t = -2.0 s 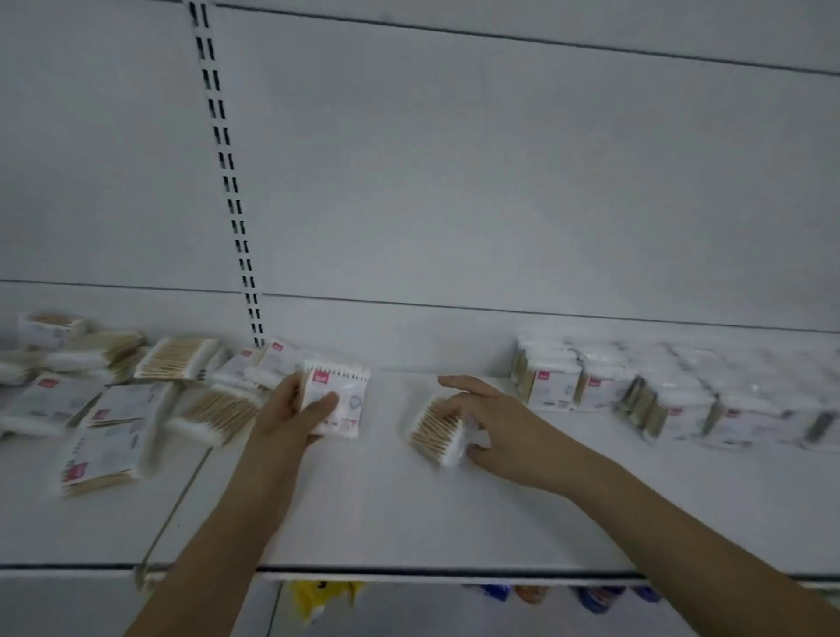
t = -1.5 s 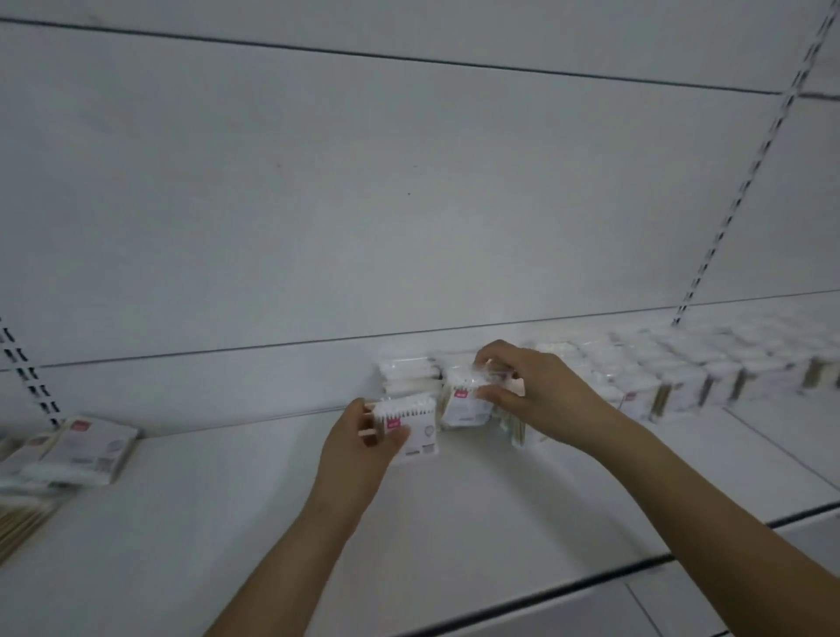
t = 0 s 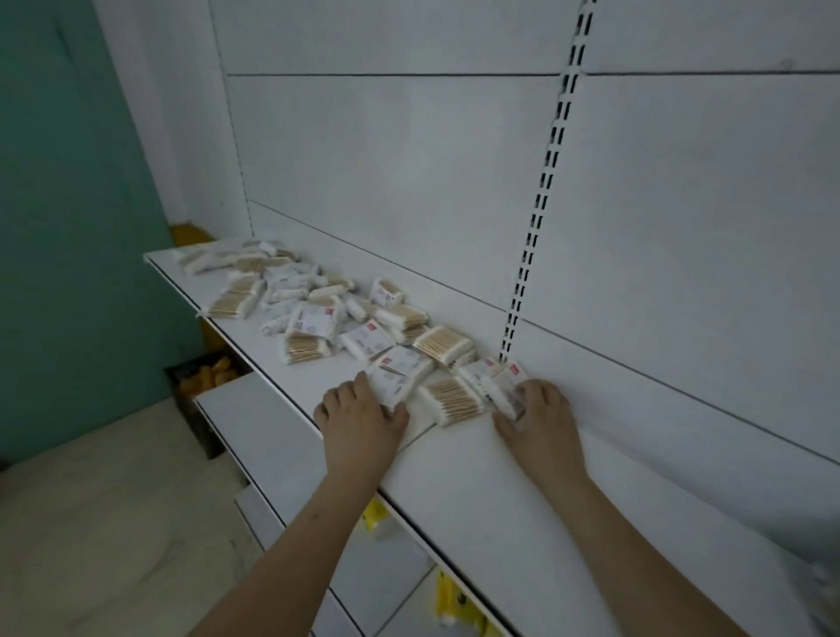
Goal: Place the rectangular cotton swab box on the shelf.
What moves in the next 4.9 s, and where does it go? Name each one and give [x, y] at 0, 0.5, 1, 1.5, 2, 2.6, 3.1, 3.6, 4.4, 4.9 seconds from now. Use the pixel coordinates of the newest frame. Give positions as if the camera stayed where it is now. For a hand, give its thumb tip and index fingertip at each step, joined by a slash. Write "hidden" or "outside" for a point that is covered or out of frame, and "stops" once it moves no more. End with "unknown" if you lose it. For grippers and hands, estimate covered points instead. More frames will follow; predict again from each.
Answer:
cotton swab pack with white and red label: [383, 387] [376, 389] [403, 404] [693, 570] outside outside stops
cotton swab pack with white and red label: [508, 389] [503, 391] [517, 405] outside outside outside outside outside outside hidden
cotton swab pack with white and red label: [449, 399] [449, 399] [449, 399] [449, 399] [449, 399] [449, 399] [449, 399] [426, 374] [525, 402] [696, 457]
cotton swab pack with white and red label: [478, 374] [478, 374] [478, 374] [478, 374] [478, 374] [478, 374] [478, 374] [492, 385] [619, 438] [785, 504]
left hand: [400, 404]/[360, 379] [401, 400]/[391, 378] [401, 397]/[392, 396] [689, 577]/[702, 554] outside [815, 617]/[793, 563] [467, 438]/[467, 414] [421, 369]/[419, 385] [527, 408]/[526, 393] [686, 461]/[684, 442]
right hand: [498, 423]/[518, 402] [503, 404]/[506, 395] [532, 403]/[535, 389] outside outside outside [508, 358]/[525, 327] [467, 392]/[500, 383] [605, 421]/[622, 412] [796, 489]/[819, 472]

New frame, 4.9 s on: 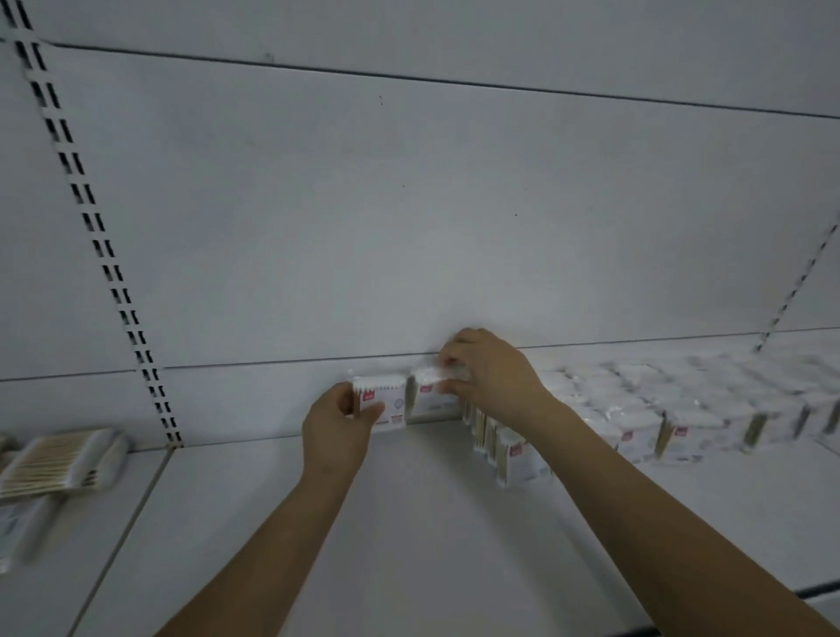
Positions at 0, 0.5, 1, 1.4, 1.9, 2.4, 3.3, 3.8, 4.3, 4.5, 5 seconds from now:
cotton swab pack with white and red label: [381, 402] [393, 405] [372, 415] [352, 424] [352, 424] [352, 424] hidden hidden hidden hidden hidden
cotton swab pack with white and red label: outside outside outside outside outside outside [379, 432] [389, 423] stops
cotton swab pack with white and red label: [55, 462] [55, 462] [55, 462] [57, 469] [72, 471] [199, 449] [438, 402] [441, 422] [463, 414] stops
cotton swab pack with white and red label: hidden hidden hidden hidden hidden [101, 465] [101, 465] [101, 465] [101, 465] [78, 473] [92, 445]
left hand: [378, 407]/[369, 394] [391, 412]/[370, 405] [189, 504]/[175, 479] [3, 572]/outside outside outside [378, 436]/[362, 402] [381, 432]/[364, 412] [155, 533]/[141, 509] outside outside
right hand: [436, 383]/[440, 363] [450, 410]/[454, 384] [221, 369]/[228, 337] [76, 513]/[61, 464] [39, 500]/[74, 457] [153, 486]/[166, 463] [423, 381]/[420, 367] [451, 390]/[451, 386] [116, 368]/[134, 343] [35, 475]/[68, 423] [32, 457]/[73, 426]

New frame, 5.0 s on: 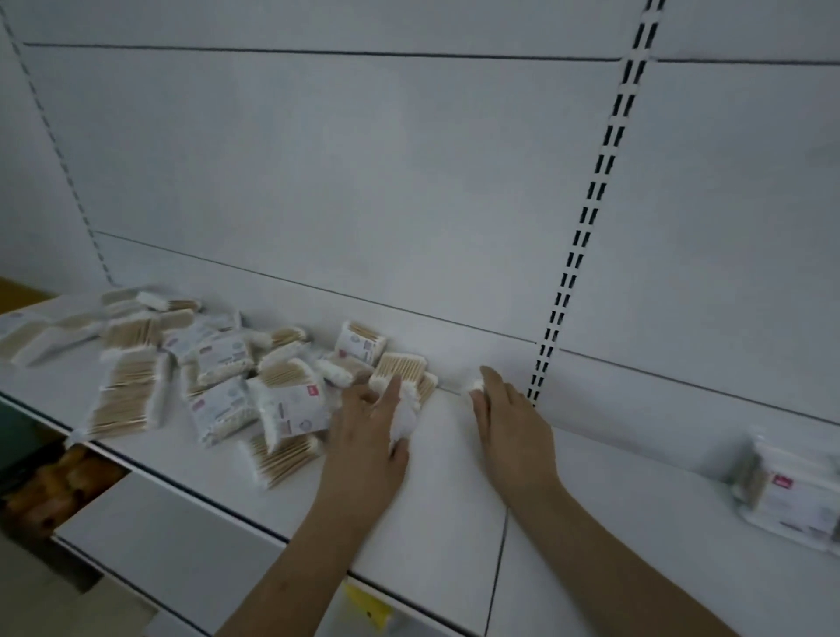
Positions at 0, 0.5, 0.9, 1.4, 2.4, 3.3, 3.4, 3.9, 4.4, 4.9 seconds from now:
cotton swab pack with white and red label: [402, 414] [438, 459] [710, 502] [805, 534] hidden hidden hidden hidden hidden hidden
cotton swab pack with white and red label: [480, 391] [548, 433] [812, 524] outside hidden hidden hidden hidden hidden hidden
cotton swab pack with white and red label: [291, 406] [291, 406] [291, 406] [291, 406] [291, 406] [306, 419] [308, 421] [484, 433] outside outside
cotton swab pack with white and red label: [398, 372] [398, 372] [398, 372] [398, 372] [398, 372] [417, 368] [414, 378] [596, 431] outside outside
left hand: [403, 444]/[394, 384] [437, 442]/[425, 398] [692, 501]/[703, 485] [791, 529]/[774, 496] [597, 483]/[585, 457] [313, 437]/[278, 409] [320, 436]/[284, 417] [492, 442]/[477, 427] [838, 561]/[803, 546] [825, 550]/[793, 520]
right hand: [475, 390]/[484, 374] [566, 431]/[563, 395] outside outside [634, 326]/[623, 293] [419, 388]/[423, 366] [419, 401]/[421, 375] [594, 433]/[609, 413] outside outside

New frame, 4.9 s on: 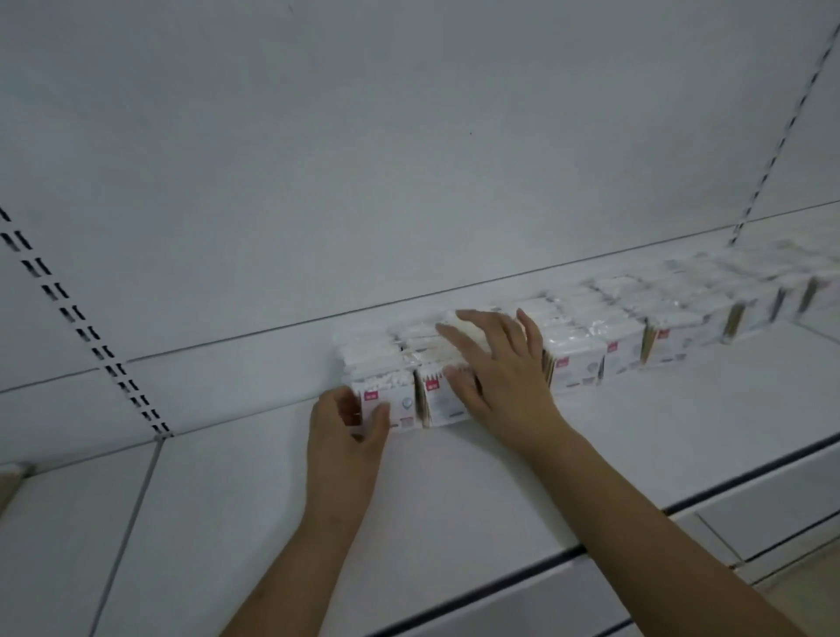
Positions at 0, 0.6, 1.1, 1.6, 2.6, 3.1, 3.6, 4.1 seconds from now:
cotton swab pack with white and red label: outside outside outside outside [201, 404] [251, 395] [247, 398] [240, 399]
cotton swab pack with white and red label: outside outside outside outside [288, 364] [313, 380] [308, 372] [313, 380]
left hand: [385, 407]/[364, 397] [346, 446]/[320, 424] outside outside [193, 404]/[174, 388] [246, 399]/[238, 388] [240, 400]/[224, 388] [233, 401]/[221, 387]
right hand: [450, 361]/[447, 326] [387, 286]/[393, 249] outside outside [289, 353]/[282, 329] [320, 356]/[316, 357] [327, 341]/[323, 342] [329, 372]/[316, 353]

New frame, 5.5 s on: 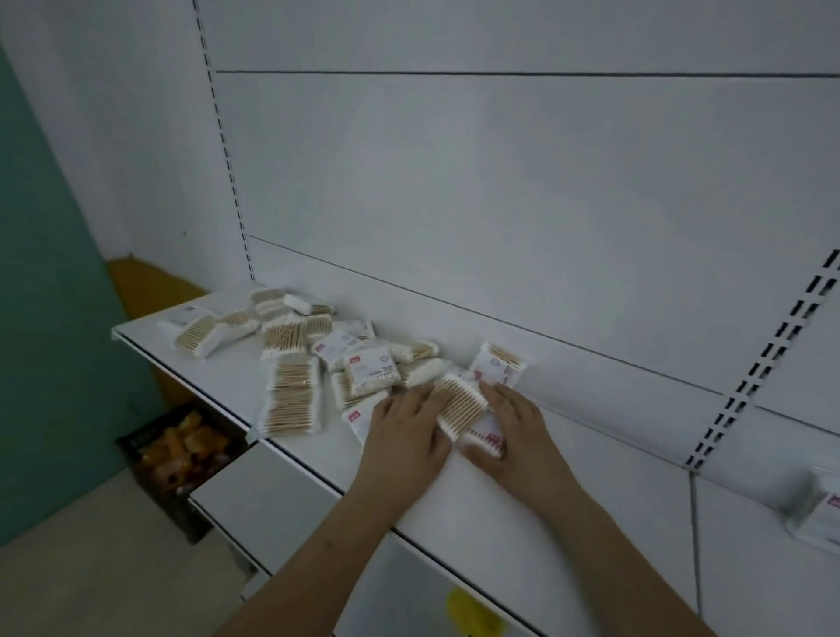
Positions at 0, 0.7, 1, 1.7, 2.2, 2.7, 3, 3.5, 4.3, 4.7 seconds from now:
cotton swab pack with white and red label: [458, 405] [479, 422] [529, 440] [771, 498] outside outside outside outside outside hidden
cotton swab pack with white and red label: [486, 432] [589, 472] [609, 508] outside outside outside outside outside outside hidden
cotton swab pack with white and red label: hidden hidden [421, 405] [421, 405] [421, 405] [421, 405] [437, 405] [453, 383] [612, 424] outside
cotton swab pack with white and red label: hidden [501, 411] [501, 411] [501, 411] [501, 411] [501, 411] [501, 411] [501, 407] [697, 516] outside
left hand: [443, 434]/[445, 394] [480, 438]/[487, 404] [531, 457]/[512, 459] [755, 495]/[749, 489] outside/[823, 501] [607, 417]/[601, 401] [460, 439]/[451, 401] [446, 374]/[454, 370] [608, 425]/[611, 389] outside
right hand: [458, 447]/[483, 388] [566, 475]/[595, 440] [622, 491]/[604, 439] outside outside [784, 459]/[770, 418] [507, 455]/[527, 401] [497, 419]/[509, 400] [703, 529]/[735, 545] outside

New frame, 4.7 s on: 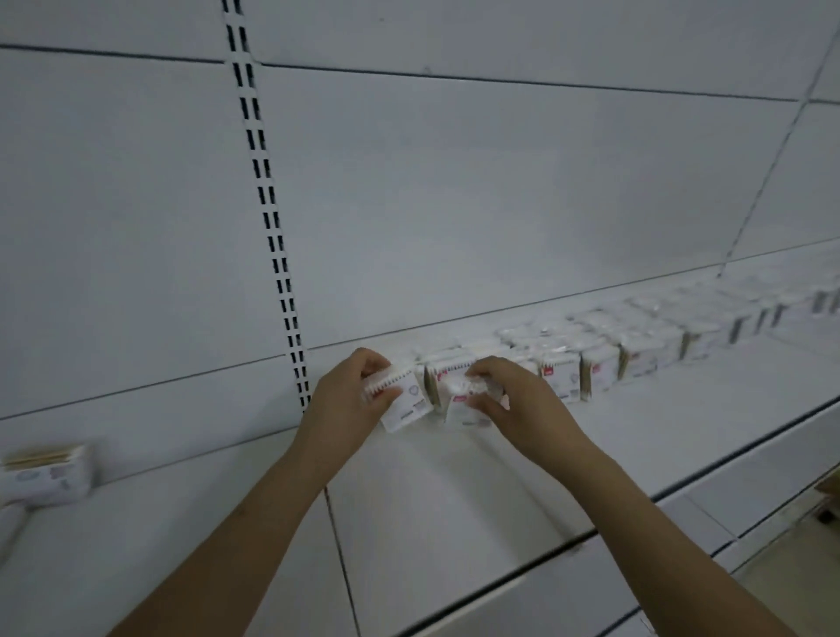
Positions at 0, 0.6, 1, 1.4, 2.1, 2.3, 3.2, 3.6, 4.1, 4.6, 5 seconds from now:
cotton swab pack with white and red label: [470, 399] [461, 394] [463, 390] [451, 404] [451, 404] [451, 404] [451, 404] hidden hidden hidden hidden
cotton swab pack with white and red label: outside outside outside outside outside outside [209, 452] [405, 411] [417, 410] [424, 417] hidden
cotton swab pack with white and red label: hidden hidden hidden hidden outside outside [335, 454] [472, 392] [463, 402] hidden hidden
left hand: [397, 388]/[388, 368] [395, 395]/[403, 379] [398, 382]/[385, 356] outside/[3, 514] outside outside [204, 449]/[200, 429] [403, 416]/[401, 387] [419, 417]/[382, 390] [337, 463]/[318, 439] outside
right hand: [469, 396]/[467, 376] [464, 377]/[454, 364] [449, 378]/[438, 354] [133, 568]/[124, 496] outside outside [329, 469]/[336, 466] [477, 398]/[477, 363] [471, 398]/[459, 361] [317, 326]/[310, 285] [19, 493]/[17, 434]

